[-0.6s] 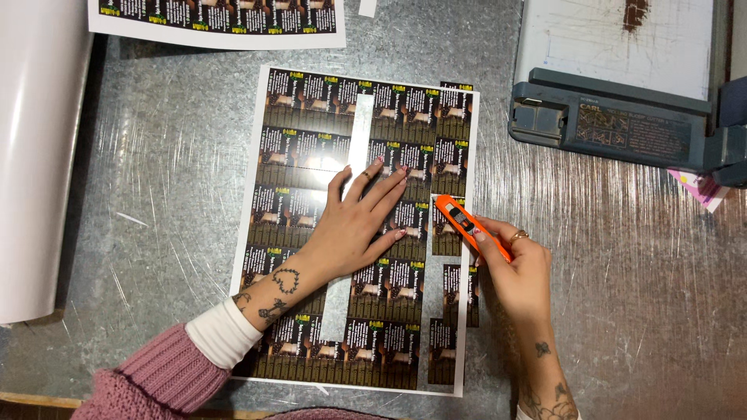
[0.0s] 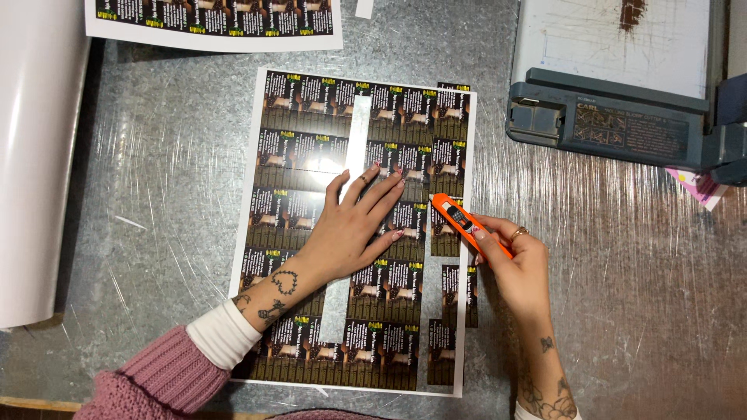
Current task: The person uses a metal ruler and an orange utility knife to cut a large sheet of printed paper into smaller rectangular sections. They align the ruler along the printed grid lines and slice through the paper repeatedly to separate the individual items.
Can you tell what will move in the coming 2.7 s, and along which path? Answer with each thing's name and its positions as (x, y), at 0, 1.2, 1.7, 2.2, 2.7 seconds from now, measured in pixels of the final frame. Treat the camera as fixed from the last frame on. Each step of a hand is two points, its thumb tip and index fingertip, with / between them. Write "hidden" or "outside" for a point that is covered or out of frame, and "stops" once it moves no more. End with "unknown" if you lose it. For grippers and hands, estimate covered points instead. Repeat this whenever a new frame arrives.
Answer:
orange utility knife: (467, 225) (502, 239) (500, 231) (507, 259) (471, 303)
small cut printed card: (447, 168) (447, 168) (447, 168) (457, 184) (461, 225)
left hand: (402, 234)/(404, 186) (440, 219)/(441, 165) (457, 213)/(450, 159) (454, 199)/(461, 164) (456, 257)/(465, 209)
right hand: (475, 234)/(469, 220) (494, 256)/(508, 230) (496, 247)/(505, 223) (503, 280)/(508, 253) (471, 330)/(473, 298)

